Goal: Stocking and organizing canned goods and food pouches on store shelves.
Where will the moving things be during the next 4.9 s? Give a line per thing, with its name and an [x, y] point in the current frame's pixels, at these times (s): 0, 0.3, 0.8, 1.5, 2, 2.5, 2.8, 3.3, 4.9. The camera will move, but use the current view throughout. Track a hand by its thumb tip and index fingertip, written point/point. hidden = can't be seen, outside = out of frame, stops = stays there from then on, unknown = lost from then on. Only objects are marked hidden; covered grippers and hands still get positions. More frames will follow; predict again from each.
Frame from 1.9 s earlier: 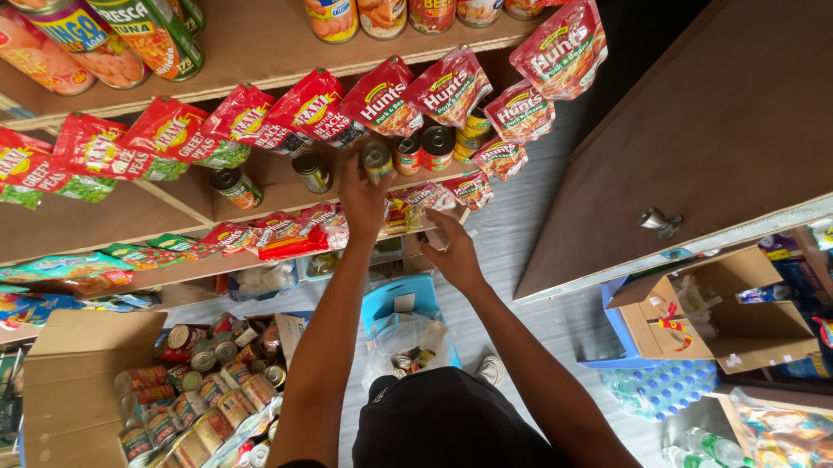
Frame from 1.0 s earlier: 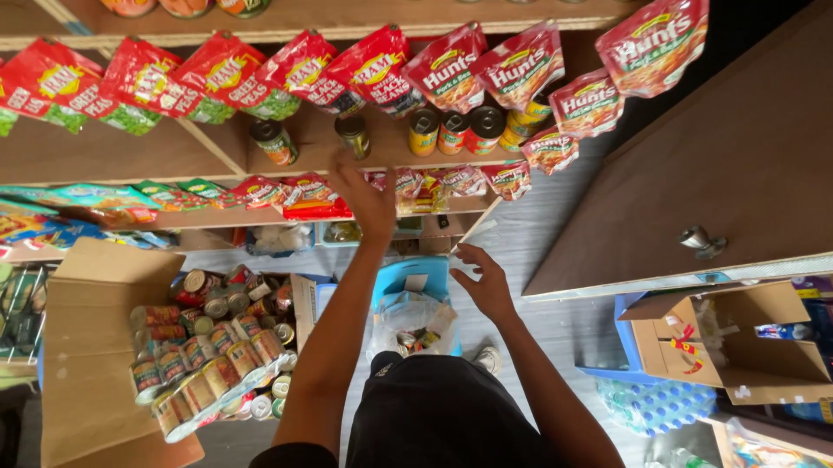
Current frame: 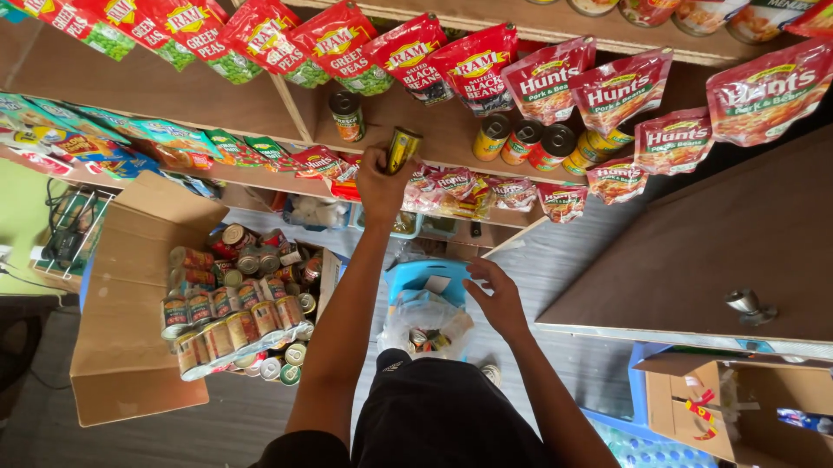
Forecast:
dark can with yellow-black label: [401, 149] [389, 139] [406, 146] [397, 133] [388, 116] stops
green and orange tuna can: [346, 116] [346, 116] [346, 116] [346, 116] [346, 116] [349, 123] [339, 164] [407, 245] hidden
left hand: [414, 158]/[385, 163] [406, 146]/[370, 120] [395, 154]/[385, 141] [409, 151]/[384, 118] [395, 147]/[367, 125] [361, 137]/[338, 120] [354, 180]/[322, 163] [406, 276]/[366, 238] [393, 262]/[378, 231]
right hand: [464, 284]/[471, 259] [467, 286]/[473, 261] [464, 283]/[467, 261] [460, 280]/[460, 258] [462, 281]/[464, 259] [444, 276]/[443, 253] [438, 267]/[436, 246] [401, 268]/[405, 221] unknown

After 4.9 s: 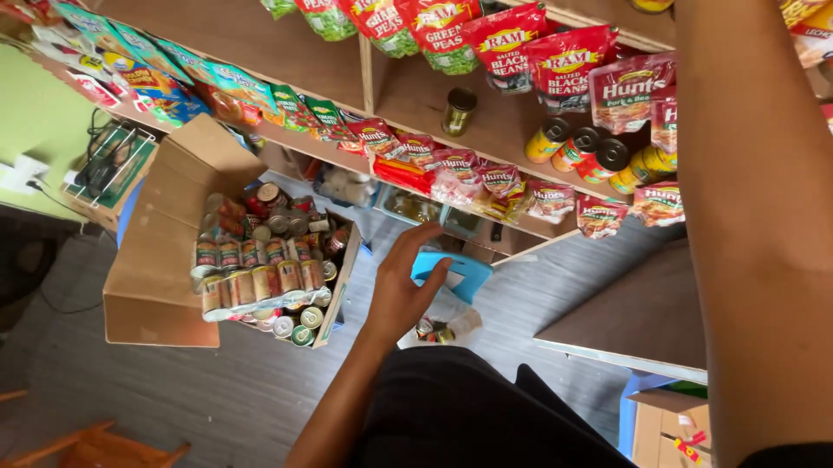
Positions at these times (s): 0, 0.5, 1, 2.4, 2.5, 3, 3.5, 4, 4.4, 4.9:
translucent plastic bag of cans: [440, 325] [440, 325] [440, 325] [440, 325] [440, 325] [440, 325] [435, 299] stops
left hand: [450, 262]/[442, 229] [449, 267]/[444, 237] [454, 267]/[448, 239] [439, 261]/[433, 232] [432, 270]/[426, 242] [416, 334]/[413, 319] [408, 304]/[407, 289] [412, 312]/[408, 286] [432, 302]/[412, 283] [421, 298]/[421, 297]

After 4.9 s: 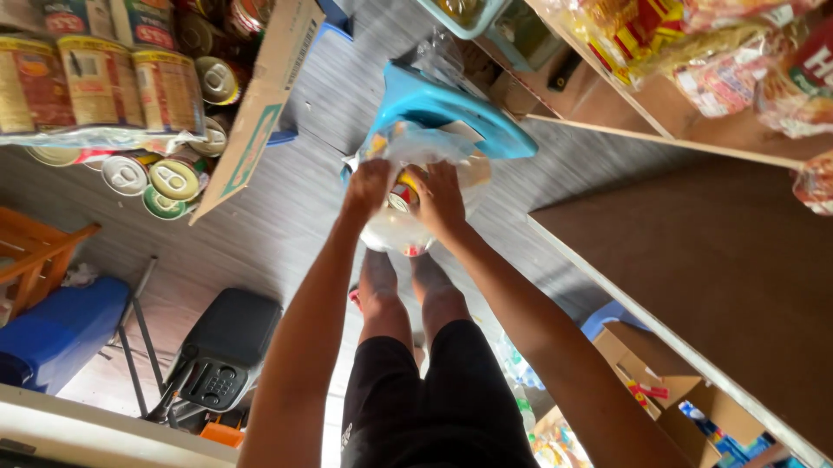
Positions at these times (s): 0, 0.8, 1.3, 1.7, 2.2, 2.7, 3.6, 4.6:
red can with pull-tab lid: hidden hidden hidden hidden hidden [382, 251] outside outside
translucent plastic bag of cans: [414, 186] [415, 191] [407, 195] [402, 203] [394, 205] [406, 229] stops
left hand: [384, 169]/[384, 167] [405, 233]/[405, 212] [383, 207]/[388, 196] [379, 213]/[379, 212] [400, 232]/[384, 219] [377, 258]/[363, 239] outside unknown
right hand: [412, 204]/[404, 167] [435, 223]/[428, 192] [425, 239]/[413, 206] [415, 227]/[414, 207] [386, 211]/[399, 205] [415, 237]/[421, 218] outside outside

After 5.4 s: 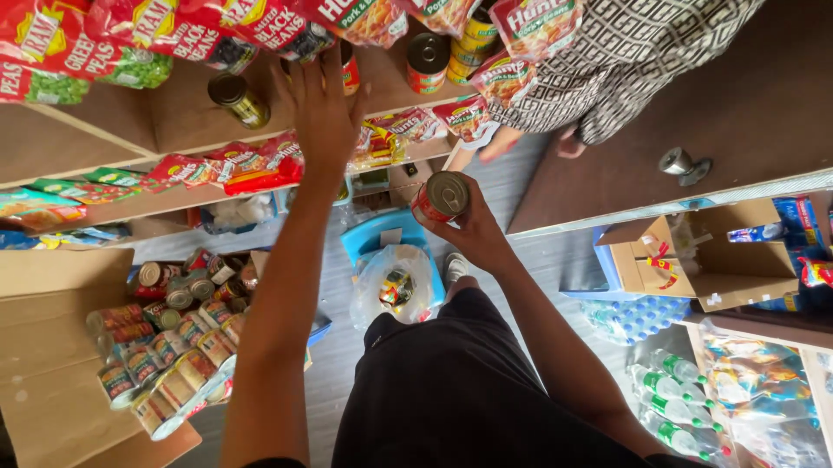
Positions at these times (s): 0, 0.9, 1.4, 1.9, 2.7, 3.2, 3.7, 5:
red can with pull-tab lid: [441, 199] [426, 197] [435, 195] [445, 200] [452, 210] [440, 208] [434, 204] [452, 186]
left hand: [366, 88]/[334, 46] [440, 231]/[403, 167] [448, 225]/[405, 178] [439, 231]/[423, 189] [467, 237]/[425, 198] [466, 233]/[410, 184] [460, 225]/[397, 180] [456, 228]/[424, 162]
right hand: [426, 222]/[442, 176] [427, 220]/[426, 174] [418, 213]/[449, 181] [457, 216]/[458, 180] [450, 217]/[466, 191] [461, 213]/[455, 173] [449, 208]/[454, 175] [450, 223]/[465, 146]

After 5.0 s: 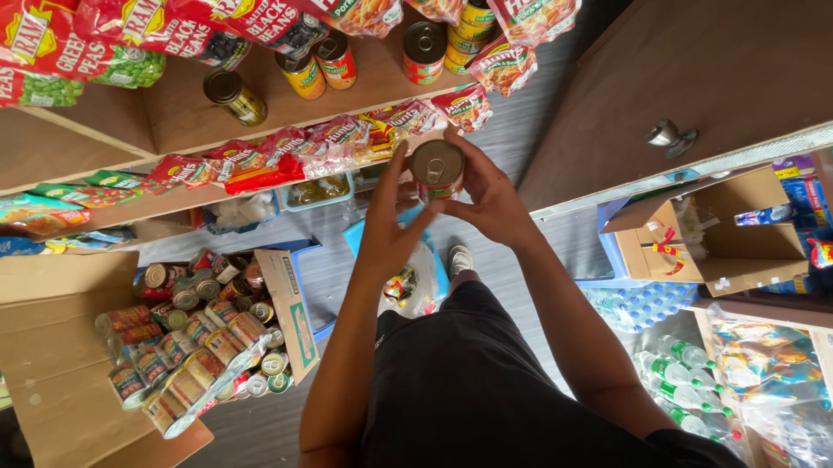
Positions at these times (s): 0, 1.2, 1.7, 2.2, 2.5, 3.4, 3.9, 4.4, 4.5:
red can with pull-tab lid: [436, 170] [386, 139] [414, 67] hidden hidden hidden hidden hidden hidden
left hand: [441, 212]/[408, 148] [407, 156]/[373, 119] [428, 89]/[402, 49] [419, 24]/[407, 4] outside [436, 67]/[399, 38] [421, 83]/[387, 40] stops
right hand: [436, 208]/[448, 131] [413, 82]/[414, 56] [449, 141]/[445, 123] [436, 144]/[435, 121] [395, 100]/[432, 76] [410, 81]/[430, 52] [406, 93]/[435, 74] [431, 105]/[466, 79] [432, 107]/[468, 80]

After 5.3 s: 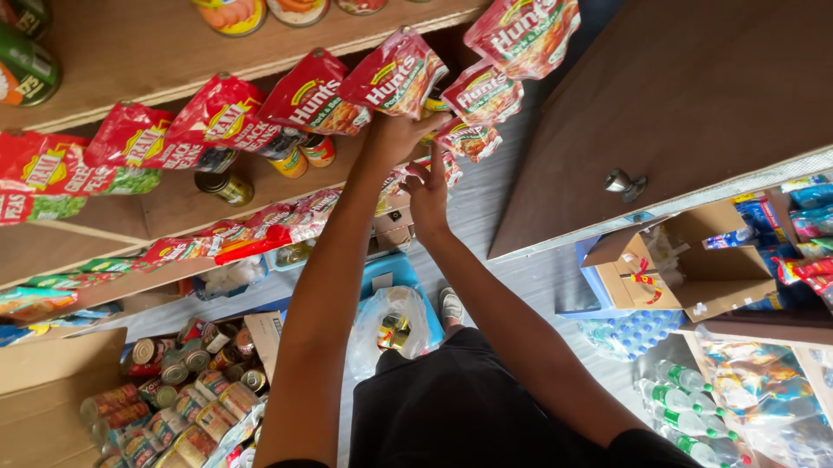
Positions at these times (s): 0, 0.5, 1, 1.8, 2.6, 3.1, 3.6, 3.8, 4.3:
left hand: [451, 119]/[429, 76] [411, 98]/[402, 75] [416, 78]/[410, 52] [412, 127]/[407, 104] [398, 83]/[366, 58] [406, 71]/[372, 46] [412, 41]/[391, 38] [414, 37]/[391, 42] [407, 46]/[391, 48]
right hand: [411, 179]/[436, 143] [414, 177]/[437, 143] [409, 175]/[429, 142] [401, 170]/[424, 135] [417, 66]/[424, 45] [415, 49]/[405, 56] [422, 42]/[406, 53] [419, 42]/[402, 55] [438, 72]/[436, 37]

